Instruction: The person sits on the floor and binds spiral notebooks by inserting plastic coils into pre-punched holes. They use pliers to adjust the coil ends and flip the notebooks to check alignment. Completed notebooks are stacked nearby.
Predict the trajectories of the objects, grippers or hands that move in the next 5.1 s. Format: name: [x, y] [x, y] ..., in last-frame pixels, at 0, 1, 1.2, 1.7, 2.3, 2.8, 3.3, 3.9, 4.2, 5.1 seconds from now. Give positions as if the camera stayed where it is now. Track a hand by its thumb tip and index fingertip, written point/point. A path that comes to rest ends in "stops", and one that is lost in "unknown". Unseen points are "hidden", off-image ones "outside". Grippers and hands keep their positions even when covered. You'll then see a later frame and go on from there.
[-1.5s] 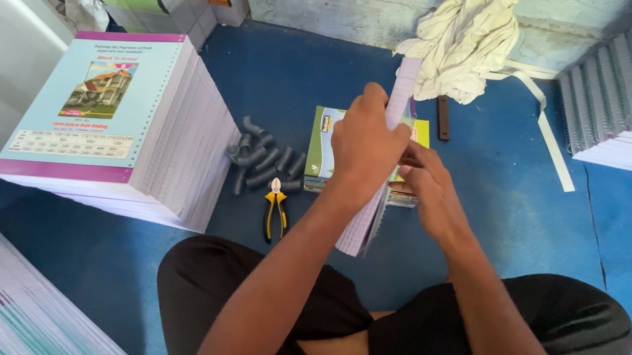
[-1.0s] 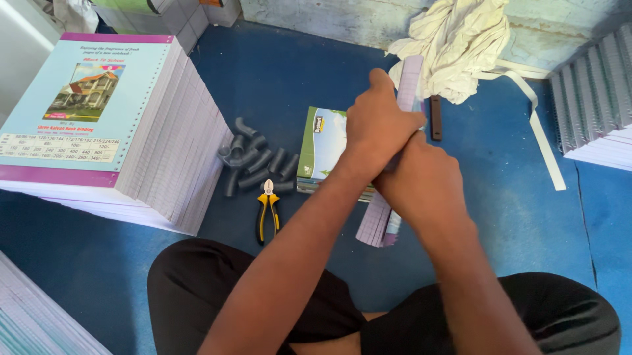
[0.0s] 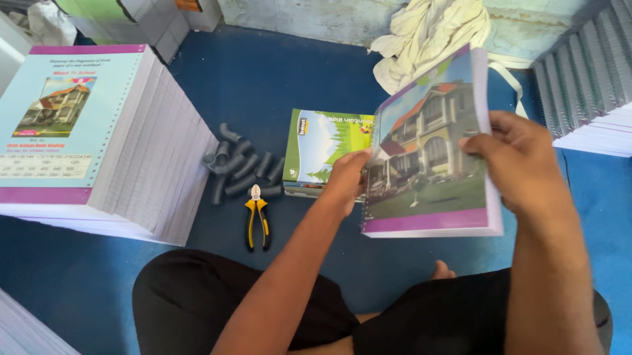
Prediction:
spiral-bound notebook with house cover: [431, 153] [496, 164] [492, 166] [480, 179] [478, 184] [478, 182] [485, 177] stops
left hand: [368, 152]/[376, 156] [475, 138]/[458, 126] [473, 141]/[454, 130] [451, 164]/[435, 142] [444, 182]/[433, 175] [447, 194]/[439, 183] [460, 204]/[448, 181] [394, 184]/[391, 168] [333, 184]/[333, 170] [307, 184]/[307, 167]
right hand: [467, 140]/[462, 124] [558, 162]/[544, 151] [548, 165]/[541, 159] [523, 176]/[523, 170] [513, 182]/[535, 171] [505, 184]/[517, 170] [505, 166]/[531, 147] [441, 164]/[450, 140] [401, 176]/[401, 160] [384, 186]/[384, 173]

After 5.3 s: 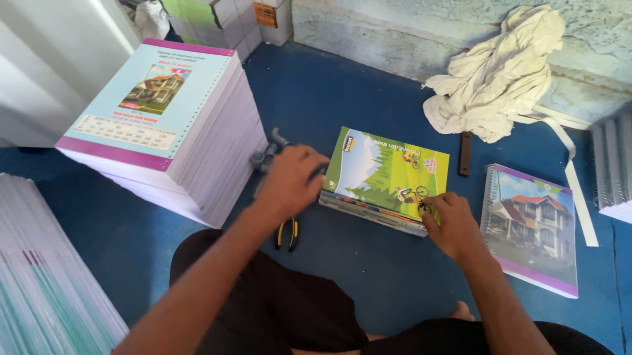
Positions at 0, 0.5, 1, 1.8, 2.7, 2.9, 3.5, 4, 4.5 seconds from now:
unbound punched notebook with house cover and light blue back: [151, 101] [151, 101] [158, 102] [158, 102] [159, 100] [161, 102] [157, 102] [164, 97] [244, 95]
left hand: [322, 180]/[325, 161] [204, 123]/[189, 97] [217, 129]/[189, 107] [208, 125]/[187, 101] [208, 113]/[177, 93] [210, 114]/[182, 91] [208, 114]/[186, 78] [222, 106]/[192, 84] [193, 89]/[161, 87]
right hand: [423, 214]/[425, 201] [425, 215]/[427, 202] [424, 215]/[427, 201] [423, 215]/[426, 201] [403, 195]/[408, 180] [319, 163]/[318, 153] [158, 125]/[159, 134] [177, 125]/[180, 124] [268, 128]/[265, 120]

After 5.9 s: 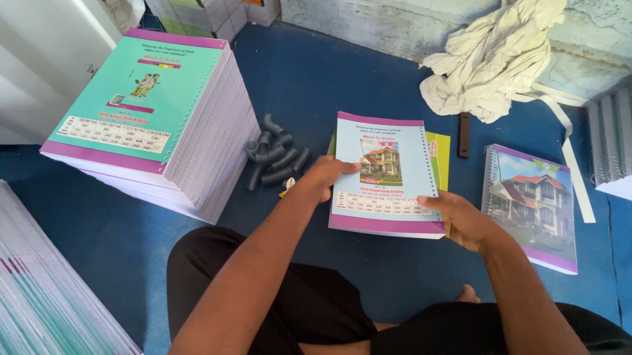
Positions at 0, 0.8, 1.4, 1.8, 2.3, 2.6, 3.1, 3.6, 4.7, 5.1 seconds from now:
unbound punched notebook with house cover and light blue back: [385, 174] [399, 145] [433, 109] [428, 111] [428, 110] [429, 112] [428, 110] [427, 111] [385, 155] [381, 170]
left hand: [357, 165]/[355, 164] [369, 144]/[368, 133] [388, 117]/[385, 102] [387, 121]/[375, 105] [390, 120]/[379, 113] [390, 121]/[379, 108] [391, 122]/[378, 115] [389, 124]/[379, 114] [380, 128]/[394, 130] [367, 129]/[397, 138]
right hand: [421, 198]/[417, 201] [424, 148]/[424, 136] [447, 128]/[471, 104] [445, 131]/[451, 119] [441, 133]/[454, 120] [438, 139]/[453, 124] [438, 137]/[451, 122] [436, 140]/[448, 122] [445, 165]/[431, 134] [444, 190]/[427, 157]

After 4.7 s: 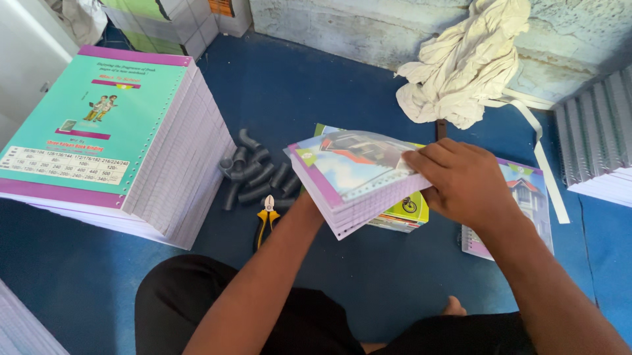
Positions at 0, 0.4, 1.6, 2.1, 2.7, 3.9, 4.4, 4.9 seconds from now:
unbound punched notebook with house cover and light blue back: [363, 176] [360, 190] [359, 213] [370, 215] [402, 161] [396, 165] stops
left hand: [358, 147]/[373, 147] [345, 148]/[375, 155] [321, 215]/[322, 206] [321, 216]/[322, 202] [340, 169]/[340, 150] [333, 168]/[328, 144] [334, 166]/[328, 148] [336, 169]/[328, 151]
right hand: [422, 185]/[407, 156] [423, 209]/[405, 178] [386, 236]/[402, 206] [424, 204]/[430, 214] [449, 178]/[450, 167] [450, 183]/[457, 160] [442, 179]/[456, 159] [434, 180]/[444, 160]

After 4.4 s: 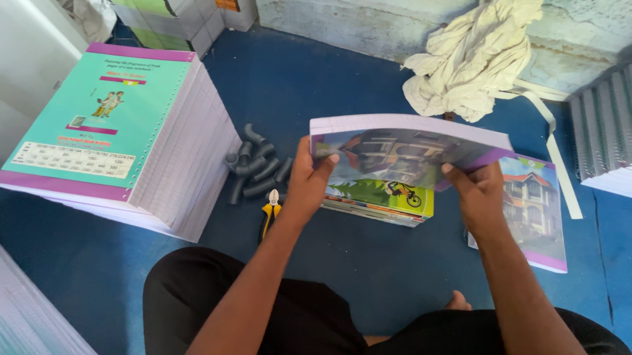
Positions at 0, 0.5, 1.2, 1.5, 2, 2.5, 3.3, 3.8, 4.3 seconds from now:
unbound punched notebook with house cover and light blue back: [400, 155] [398, 155] [390, 158] [386, 169] [383, 177] stops
left hand: [335, 157]/[329, 139] [337, 161]/[329, 142] [334, 158]/[334, 150] [335, 167]/[335, 162] [333, 168]/[333, 168] [334, 169]/[325, 165] [337, 169]/[318, 170] [338, 164]/[316, 166] [267, 169]/[265, 170]
right hand: [445, 170]/[459, 149] [437, 171]/[447, 151] [437, 170]/[440, 152] [431, 176]/[432, 163] [425, 182]/[428, 172] [423, 185]/[431, 180] [430, 177]/[431, 187] [430, 176]/[430, 188] [450, 166]/[460, 159]

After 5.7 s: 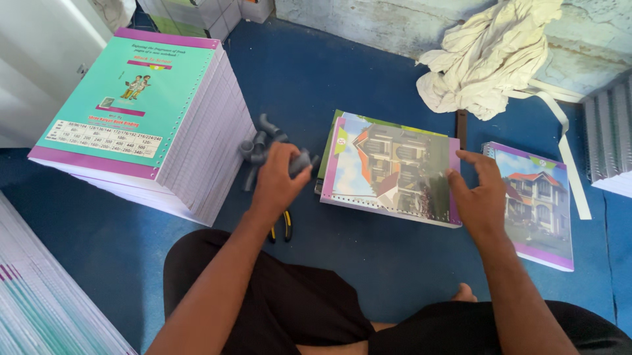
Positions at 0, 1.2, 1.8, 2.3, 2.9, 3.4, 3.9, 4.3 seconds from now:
gray plastic binding coil: [299, 164] [390, 192] [386, 182] [366, 185] [347, 201] [341, 188] [319, 179] [325, 180]
left hand: [309, 169]/[296, 154] [397, 199]/[381, 175] [386, 193]/[377, 171] [380, 189]/[374, 173] [351, 182]/[357, 177] [339, 155]/[344, 166] [315, 144]/[317, 156] [324, 147]/[328, 158]
right hand: [451, 173]/[459, 154] [411, 184]/[404, 184] [414, 175]/[406, 175] [431, 166]/[425, 171] [421, 166]/[422, 175] [475, 154]/[475, 166] [514, 151]/[514, 162] [492, 151]/[493, 160]

